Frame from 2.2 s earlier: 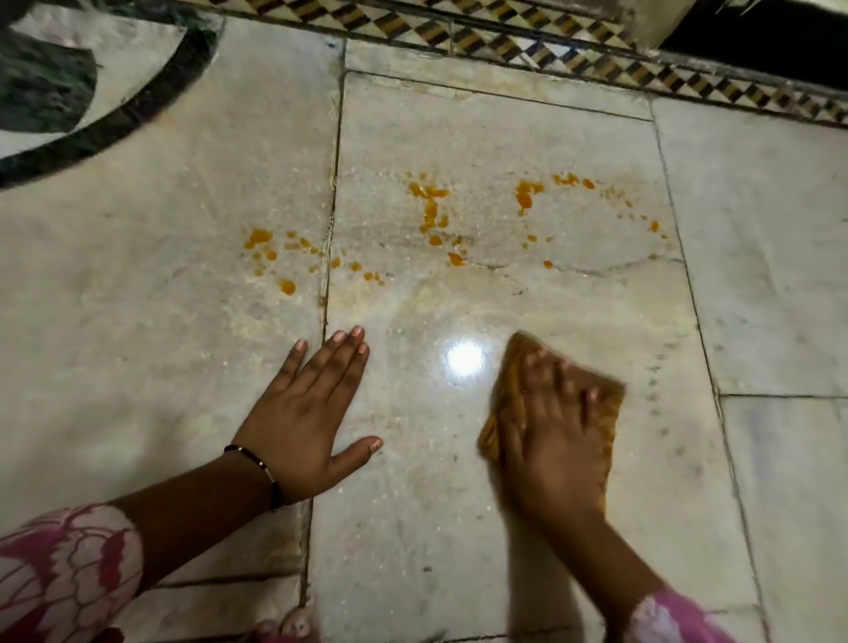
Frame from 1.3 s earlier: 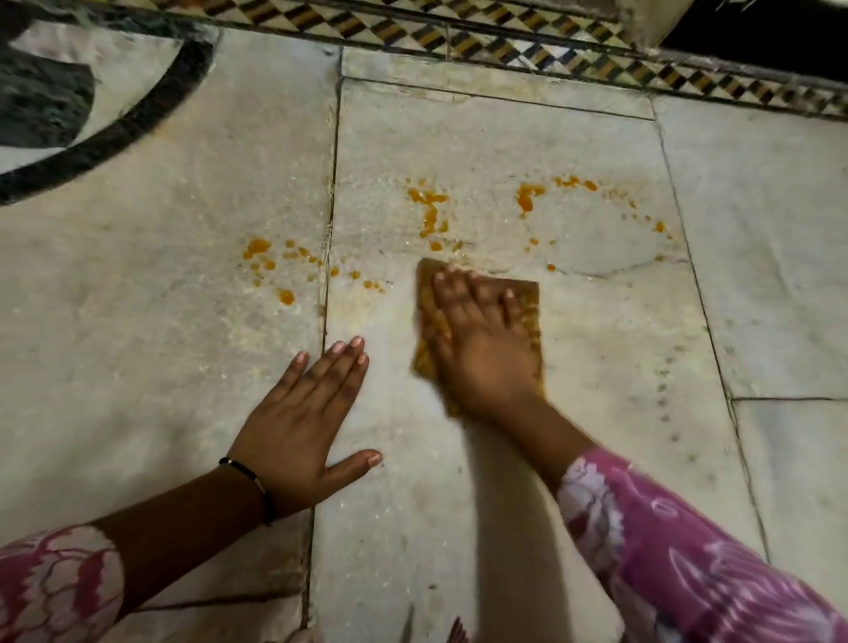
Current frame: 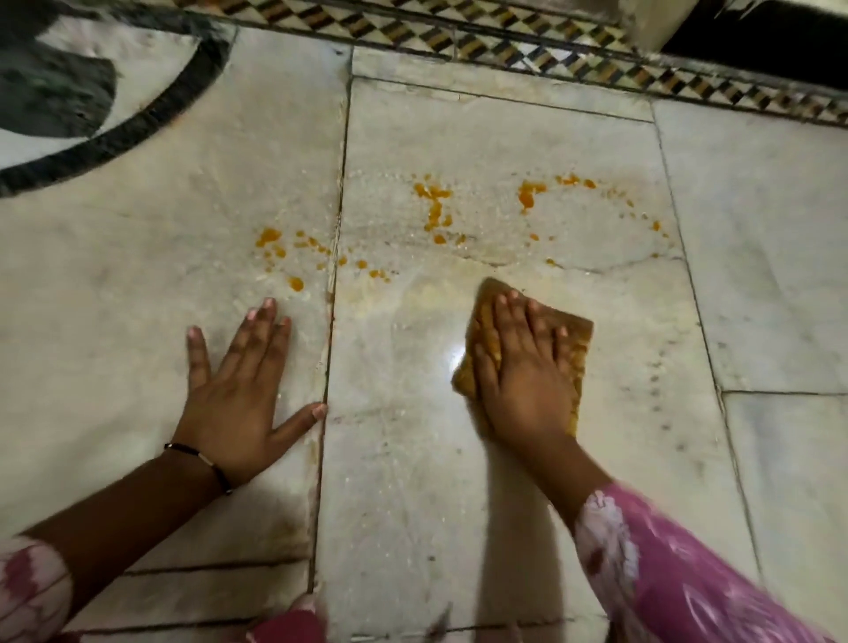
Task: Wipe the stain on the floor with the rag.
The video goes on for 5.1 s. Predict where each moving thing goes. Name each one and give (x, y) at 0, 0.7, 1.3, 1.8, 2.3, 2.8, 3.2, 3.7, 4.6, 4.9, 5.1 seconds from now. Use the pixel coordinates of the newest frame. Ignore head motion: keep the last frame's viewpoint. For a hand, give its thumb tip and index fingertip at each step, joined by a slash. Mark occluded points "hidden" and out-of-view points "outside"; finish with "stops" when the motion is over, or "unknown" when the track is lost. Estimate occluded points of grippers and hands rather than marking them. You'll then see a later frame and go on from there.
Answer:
brown patterned rag: (525, 361) (475, 377) (478, 359) (464, 380) (461, 382) (425, 395) (444, 393) (314, 197) (442, 298) (364, 252) (484, 273)
left hand: (327, 393)/(286, 318) (307, 368)/(259, 311) (307, 373)/(259, 310) (307, 374)/(259, 310) (306, 373)/(261, 310) (306, 368)/(258, 309) (248, 312)/(199, 261) (228, 302)/(188, 253) (246, 305)/(206, 260) stops
right hand: (483, 346)/(503, 299) (426, 381)/(432, 327) (444, 377)/(426, 326) (420, 391)/(419, 343) (419, 402)/(408, 351) (380, 421)/(367, 361) (388, 401)/(392, 348) (259, 194)/(260, 149) (395, 300)/(406, 250) (314, 257)/(313, 206) (441, 268)/(456, 221)

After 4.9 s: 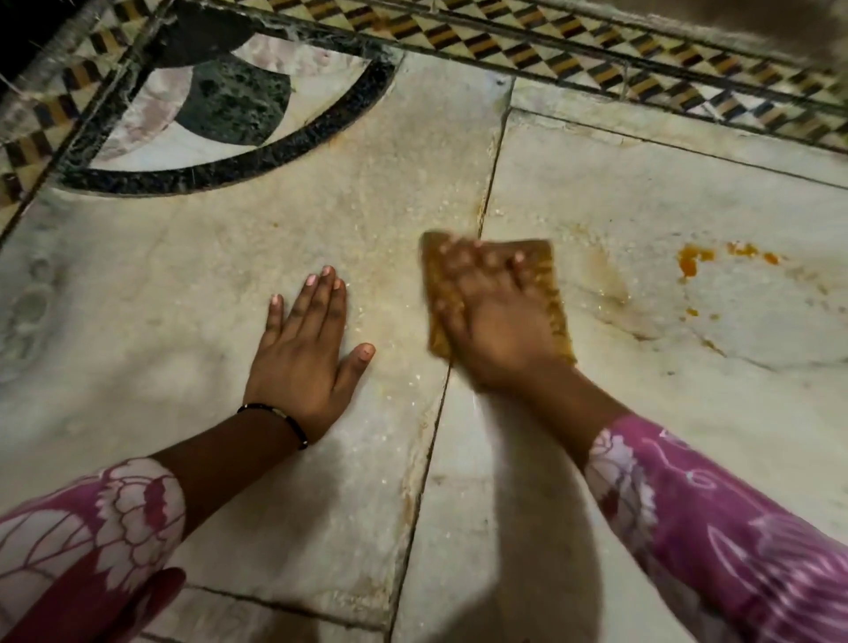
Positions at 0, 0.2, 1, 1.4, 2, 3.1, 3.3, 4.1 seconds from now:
brown patterned rag: (496, 300) (631, 349) (615, 462) (587, 413) (618, 427) (554, 318) (720, 419) (546, 452)
left hand: (367, 340)/(337, 280) (368, 336)/(337, 278) (372, 342)/(340, 281) (364, 348)/(337, 286) (546, 411)/(544, 323) (473, 313)/(452, 259) (500, 343)/(476, 280) (496, 336)/(477, 289)
right hand: (444, 296)/(450, 241) (581, 334)/(603, 281) (559, 442)/(579, 386) (643, 371)/(607, 356) (605, 431)/(622, 425) (516, 321)/(523, 269) (668, 395)/(699, 348) (486, 447)/(515, 389)

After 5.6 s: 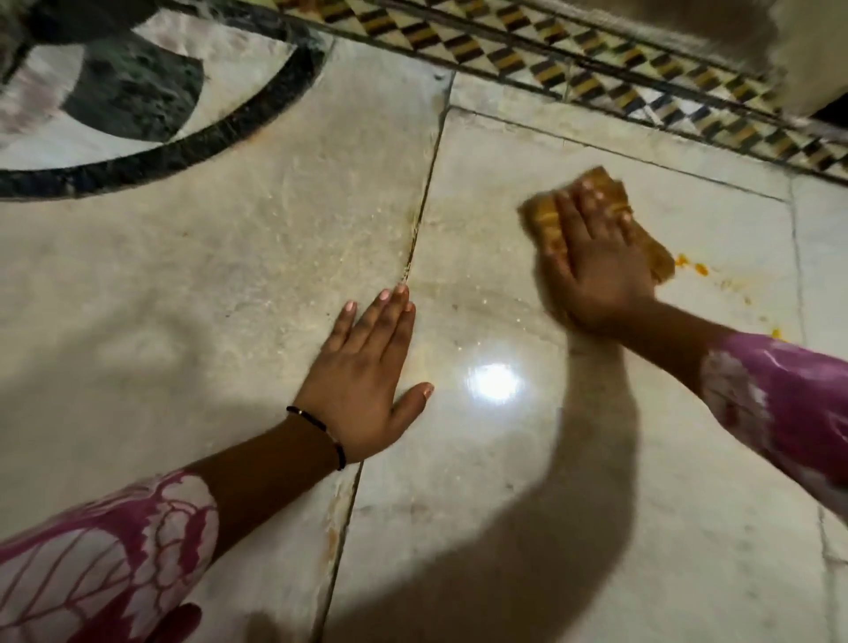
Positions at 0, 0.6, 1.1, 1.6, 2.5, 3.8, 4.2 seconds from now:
brown patterned rag: (595, 235) (646, 313) (699, 318) (811, 358) (732, 344) (826, 388) (791, 398)
left hand: (426, 377)/(404, 304) (468, 370)/(432, 291) (577, 342)/(525, 270) (574, 351)/(524, 276) (640, 378)/(589, 302) stops
right hand: (547, 246)/(563, 194) (599, 340)/(598, 279) (651, 334)/(661, 275) (767, 369)/(765, 316) (708, 377)/(689, 317) (779, 404)/(779, 350) (746, 416)/(733, 357)

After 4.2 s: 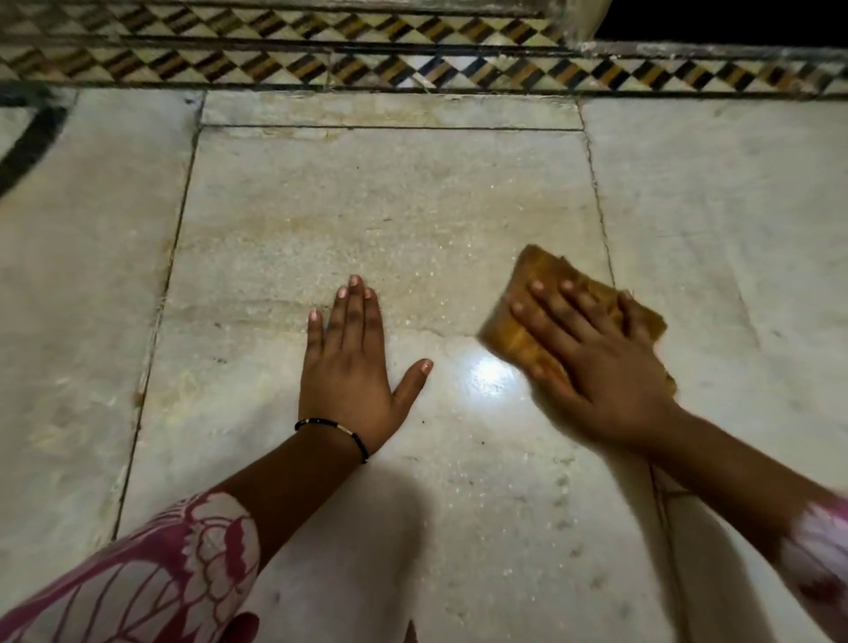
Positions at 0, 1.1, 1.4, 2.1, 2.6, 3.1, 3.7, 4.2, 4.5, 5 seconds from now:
brown patterned rag: (578, 331) (343, 227) (434, 214) (286, 233) (471, 206) (593, 269) (626, 364) (620, 390) (644, 444) (504, 234)
left hand: (424, 353)/(365, 289) (304, 387)/(227, 313) (303, 384)/(218, 320) (266, 367)/(183, 306) (290, 382)/(223, 308) (446, 444)/(428, 359) (450, 457)/(429, 377) (452, 457)/(430, 375) (441, 458)/(416, 380) (413, 367)/(375, 301)
right hand: (537, 362)/(521, 303) (300, 258)/(293, 197) (391, 226)/(384, 172) (238, 253)/(218, 210) (424, 214)/(421, 175) (550, 268)/(546, 230) (578, 367)/(569, 314) (569, 392)/(562, 333) (592, 477)/(584, 396) (455, 243)/(451, 200)

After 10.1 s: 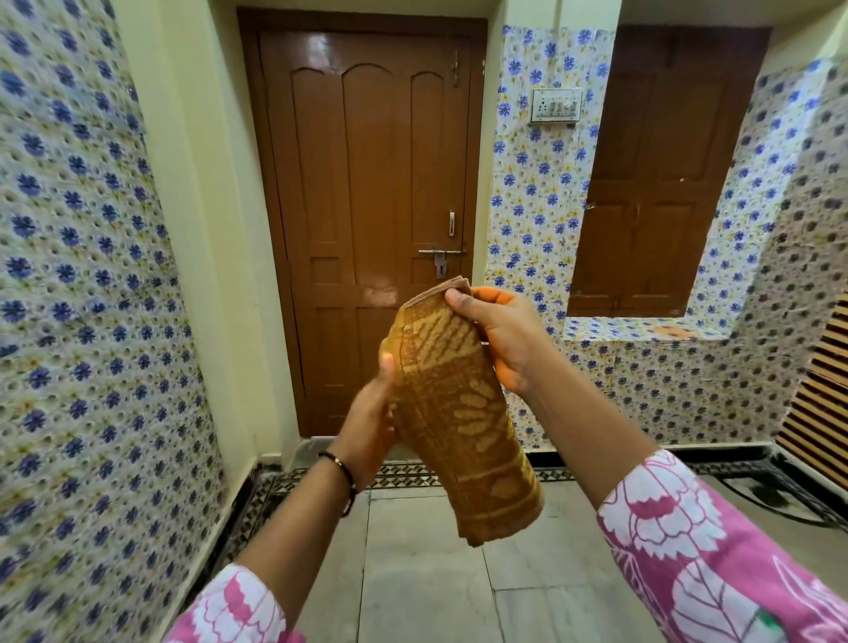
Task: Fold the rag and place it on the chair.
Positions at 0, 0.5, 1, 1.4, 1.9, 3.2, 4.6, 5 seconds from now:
brown patterned rag: (460, 411) (452, 452) (461, 458) (460, 411) (450, 405) outside hidden outside
left hand: (397, 349)/(425, 359) (441, 369)/(440, 371) (434, 418)/(436, 405) (413, 374)/(424, 372) (415, 360)/(427, 365) outside outside outside
right hand: (445, 297)/(447, 301) (483, 385)/(465, 404) (480, 405)/(473, 407) (490, 372)/(479, 360) (497, 368)/(462, 378) outside unknown

